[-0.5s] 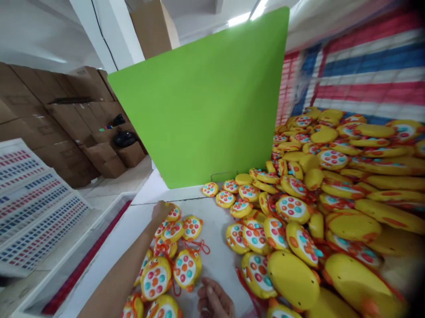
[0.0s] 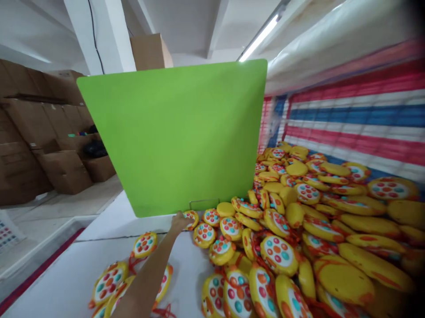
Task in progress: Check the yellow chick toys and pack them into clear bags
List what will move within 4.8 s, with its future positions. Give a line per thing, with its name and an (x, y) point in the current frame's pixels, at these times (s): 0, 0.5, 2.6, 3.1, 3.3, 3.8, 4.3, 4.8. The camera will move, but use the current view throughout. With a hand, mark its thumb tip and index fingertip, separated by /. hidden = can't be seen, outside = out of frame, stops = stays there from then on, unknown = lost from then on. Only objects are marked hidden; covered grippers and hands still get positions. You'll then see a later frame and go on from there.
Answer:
yellow chick toy: (190, 220) outside (120, 266) (135, 266) stops
yellow chick toy: (215, 296) (215, 296) (215, 296) (216, 298) (217, 298) outside outside outside
left hand: (190, 213)/(187, 213) outside/(168, 290) (118, 251)/(115, 253) (218, 291)/(208, 272) (222, 298)/(213, 284) outside/(171, 288) outside outside

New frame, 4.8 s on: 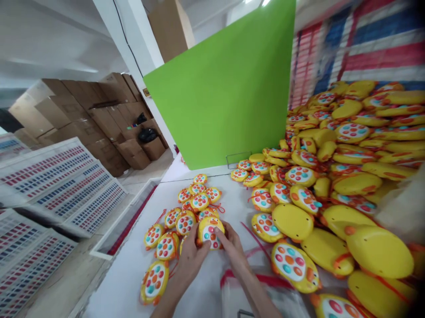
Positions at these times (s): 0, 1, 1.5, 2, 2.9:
yellow chick toy: (211, 232) (206, 250) (198, 254) (194, 250) hidden
left hand: (209, 239)/(202, 222) (201, 255)/(195, 234) (198, 247)/(192, 234) (189, 241)/(187, 233) unknown
right hand: (216, 227)/(215, 221) (203, 241)/(207, 233) (205, 235)/(201, 232) (199, 247)/(198, 231) (206, 236)/(204, 233)

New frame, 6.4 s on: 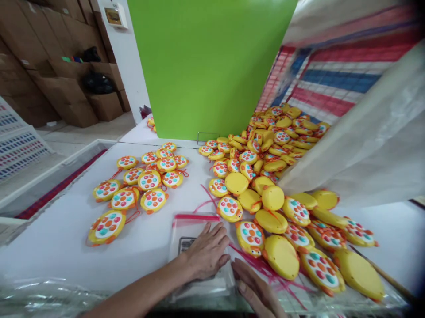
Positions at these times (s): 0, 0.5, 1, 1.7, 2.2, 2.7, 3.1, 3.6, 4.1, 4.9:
yellow chick toy: (236, 183) (236, 183) (236, 183) (235, 180) (216, 201) (211, 220) (210, 224) (197, 222) (147, 181) (147, 181)
yellow chick toy: (218, 187) (218, 187) (218, 187) (218, 187) (218, 187) (218, 187) (218, 187) (218, 187) (217, 189) (197, 200)
left hand: (229, 259)/(229, 244) (217, 259)/(220, 242) (226, 245)/(230, 236) (225, 193)/(229, 203) (211, 196)/(215, 194) (206, 215)/(205, 206) (214, 236)/(206, 210) (204, 231)/(198, 211) (170, 193)/(170, 192) (191, 199)/(193, 193)

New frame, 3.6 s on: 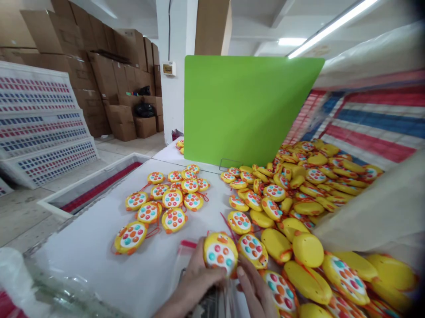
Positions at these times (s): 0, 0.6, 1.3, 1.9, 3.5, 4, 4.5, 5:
yellow chick toy: (220, 254) (178, 204) stops
yellow chick toy: (239, 222) (237, 221) (218, 229) (220, 244) (202, 230) (165, 181) stops
yellow chick toy: (271, 208) (271, 208) (271, 208) (271, 208) (271, 208) (263, 209) (254, 209) (230, 262)
left hand: (223, 268)/(217, 242) (192, 215)/(192, 214) (213, 226)/(213, 220) (216, 243)/(214, 233) (208, 238)/(200, 215) (191, 207)/(188, 205) (218, 230)/(213, 218) (228, 266)/(227, 242)
right hand: (240, 273)/(239, 258) (240, 226)/(242, 215) (221, 240)/(228, 215) (234, 240)/(234, 232) (235, 245)/(233, 235) unknown

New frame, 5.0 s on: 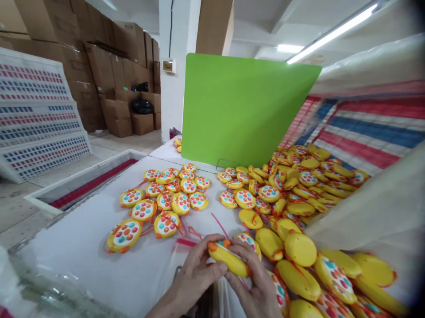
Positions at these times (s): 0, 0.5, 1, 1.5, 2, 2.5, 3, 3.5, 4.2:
yellow chick toy: (228, 259) (230, 272) (219, 260) (220, 271) (219, 274) (218, 272) (180, 191) stops
yellow chick toy: (248, 245) (248, 245) (248, 245) (248, 245) (248, 245) (248, 245) (244, 248) (228, 246) (229, 265)
left hand: (225, 263)/(225, 240) (220, 272)/(221, 248) (216, 269)/(206, 236) (213, 282)/(208, 240) (211, 289)/(208, 245) (212, 269)/(209, 247) (184, 201)/(186, 201) (224, 244)/(223, 236) (237, 276)/(230, 253)
right hand: (227, 267)/(228, 251) (231, 284)/(231, 267) (242, 282)/(245, 254) (230, 280)/(232, 256) (225, 300)/(232, 270) (223, 272)/(226, 249) (255, 244)/(252, 243) (239, 245)/(236, 234) (233, 251)/(229, 238)

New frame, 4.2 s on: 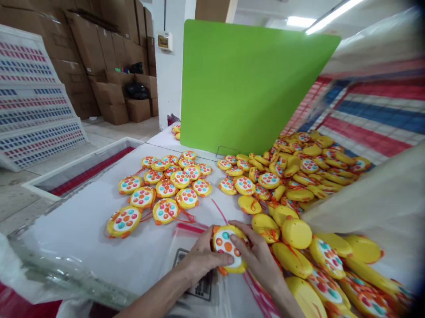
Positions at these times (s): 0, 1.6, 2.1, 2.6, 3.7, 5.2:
yellow chick toy: (229, 248) (212, 231) (225, 240) (229, 245) (217, 240) (216, 241)
thin screwdriver: hidden hidden hidden (305, 286) (250, 263) (251, 265)
left hand: (237, 258)/(230, 237) (208, 228)/(209, 218) (222, 230)/(222, 225) (230, 240)/(224, 225) (221, 236)/(213, 219) (219, 235)/(213, 220)
right hand: (233, 235)/(229, 223) outside unknown

